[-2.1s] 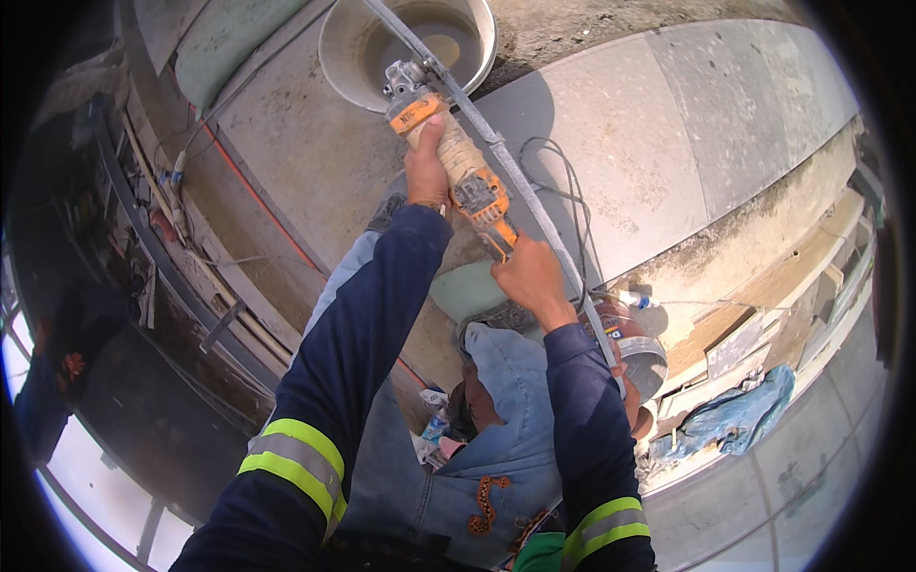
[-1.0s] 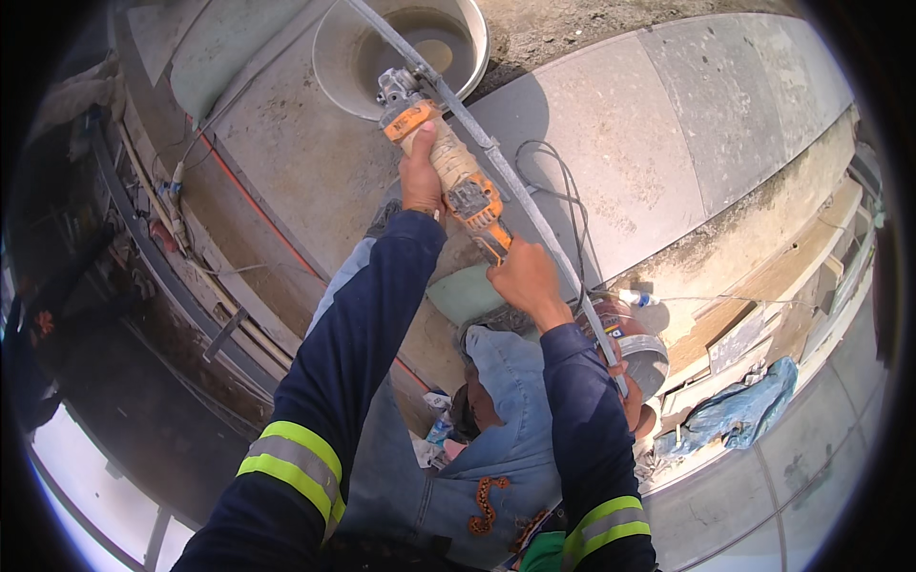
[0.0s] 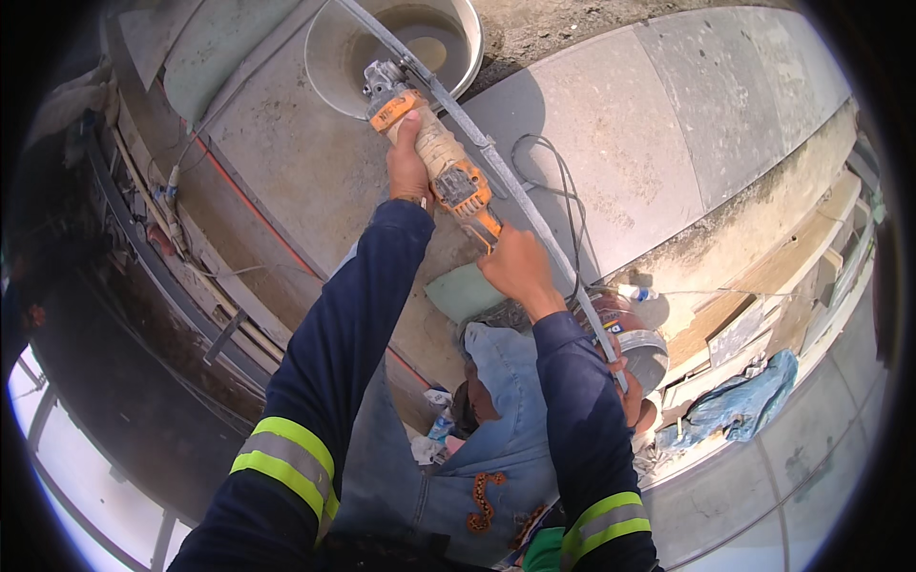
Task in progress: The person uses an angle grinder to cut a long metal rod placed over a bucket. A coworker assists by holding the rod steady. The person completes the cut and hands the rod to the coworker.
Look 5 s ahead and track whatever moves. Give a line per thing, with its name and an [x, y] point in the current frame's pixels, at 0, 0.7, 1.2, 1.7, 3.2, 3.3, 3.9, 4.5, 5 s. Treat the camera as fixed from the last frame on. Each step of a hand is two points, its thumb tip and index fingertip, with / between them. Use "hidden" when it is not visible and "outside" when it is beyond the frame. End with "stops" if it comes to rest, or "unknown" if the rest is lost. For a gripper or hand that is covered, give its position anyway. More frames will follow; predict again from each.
orange angle grinder: [438, 152] [445, 161] [448, 168] [449, 165] [439, 163] [442, 163] [438, 166] [436, 163] [431, 157]
right hand: [490, 258]/[503, 236] [494, 269]/[507, 244] [499, 273]/[511, 244] [500, 272]/[510, 252] [490, 270]/[503, 243] [491, 271]/[504, 244] [500, 274]/[504, 252] [497, 273]/[501, 244] [494, 264]/[497, 246]

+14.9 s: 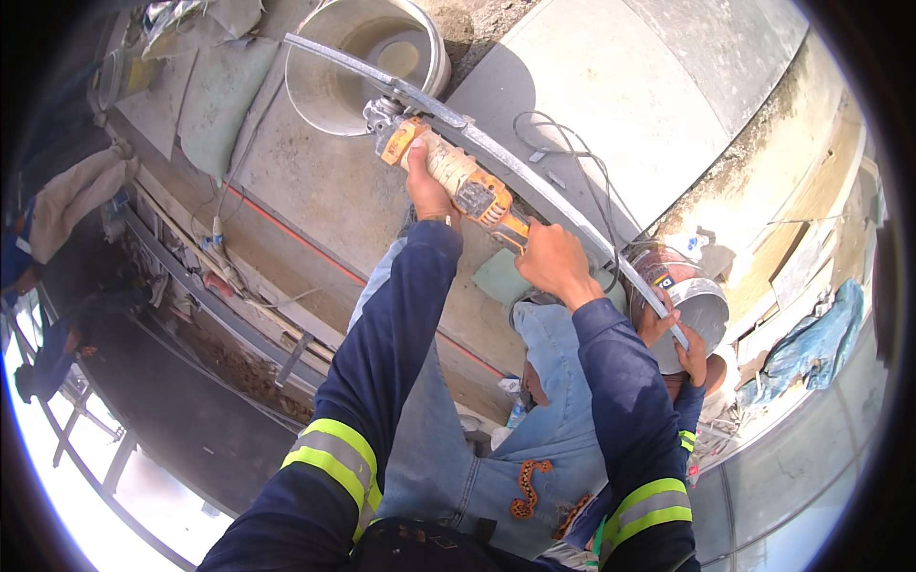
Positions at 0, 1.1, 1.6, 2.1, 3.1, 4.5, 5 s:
orange angle grinder: [451, 169] [452, 169] [449, 166] [445, 164] [453, 175] [370, 194] [359, 201]
left hand: [411, 142]/[435, 138] [412, 143]/[439, 140] [408, 140]/[432, 137] [402, 137]/[429, 133] [412, 146]/[435, 141] [321, 163]/[357, 150] [309, 159]/[363, 155]
right hand: [531, 256]/[535, 234] [531, 256]/[535, 235] [528, 252]/[531, 232] [522, 251]/[528, 229] [531, 262]/[534, 229] [465, 290]/[472, 261] [424, 326]/[449, 301]

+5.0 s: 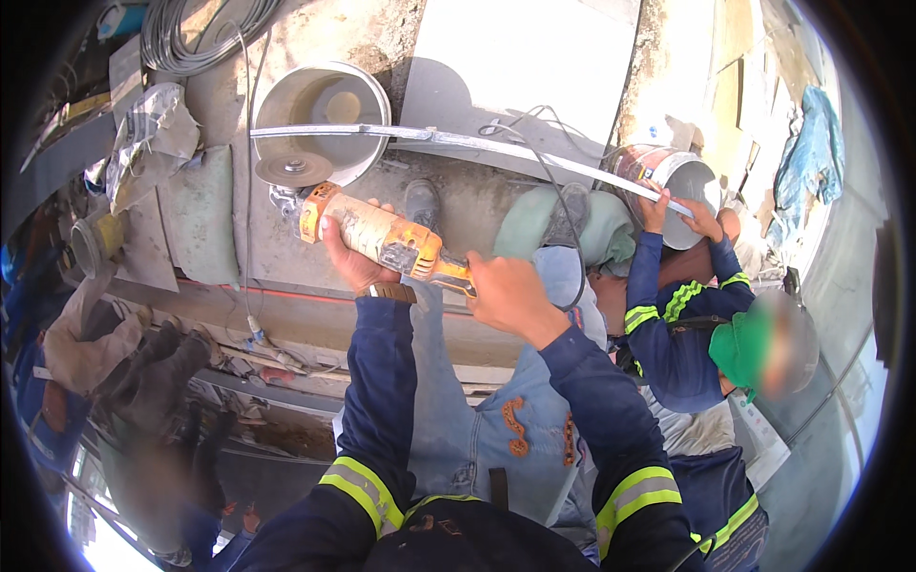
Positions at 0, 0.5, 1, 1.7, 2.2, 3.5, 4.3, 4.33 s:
orange angle grinder: [372, 233] [343, 249] [320, 302] [391, 360] [408, 392] [389, 380] [390, 360] [385, 357]
long gray rod: [479, 143] [479, 143] [479, 143] [479, 143] [479, 143] [578, 206] [512, 174] [510, 174]
black power cord: [572, 232] [583, 259] [656, 344] [534, 368] [568, 322] [583, 360] stops
left hand: [318, 222]/[356, 199] [285, 234]/[325, 204] [266, 291]/[303, 260] [338, 362]/[370, 319] [360, 393]/[387, 356] [344, 384]/[367, 345] [341, 363]/[367, 324] [338, 361]/[363, 323]
right hand: [469, 300]/[477, 272] [567, 224]/[581, 211] [691, 303]/[680, 295] [521, 372]/[521, 364] [553, 310]/[556, 301] [607, 241]/[627, 225] [529, 190]/[529, 163] [527, 188]/[526, 162]

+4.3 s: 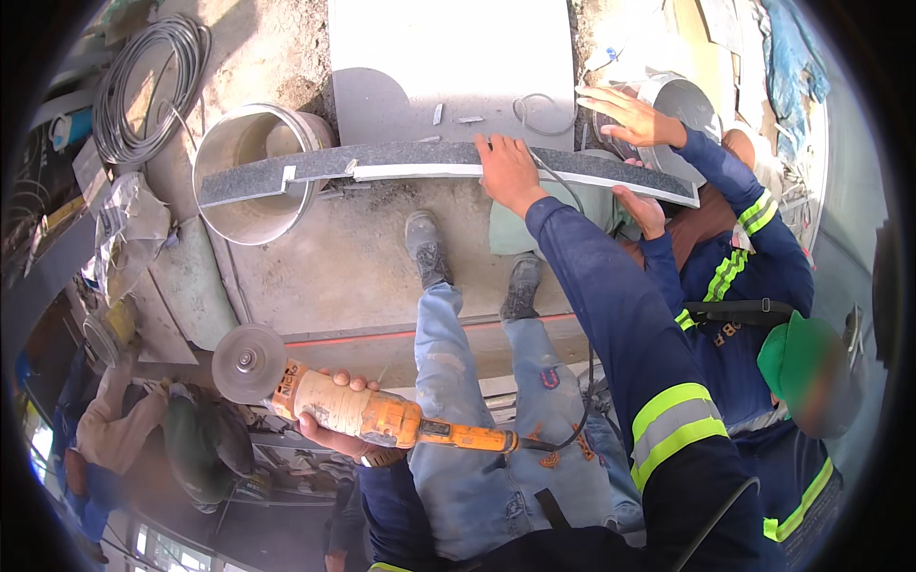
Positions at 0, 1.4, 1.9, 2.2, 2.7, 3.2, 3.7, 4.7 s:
orange angle grinder: [346, 409] [330, 402] [328, 405] [332, 404] [331, 402] [331, 403] [338, 400] [341, 400]
long gray rod: [441, 160] [442, 149] [428, 147] [422, 145] [427, 130] [422, 124] [420, 121] [424, 128]
right hand: [478, 169]/[466, 140] [473, 155]/[454, 136] [477, 148]/[453, 129] [481, 145]/[454, 128] [483, 129]/[468, 117] [472, 128]/[472, 118] [473, 126]/[475, 110] [467, 133]/[471, 121]

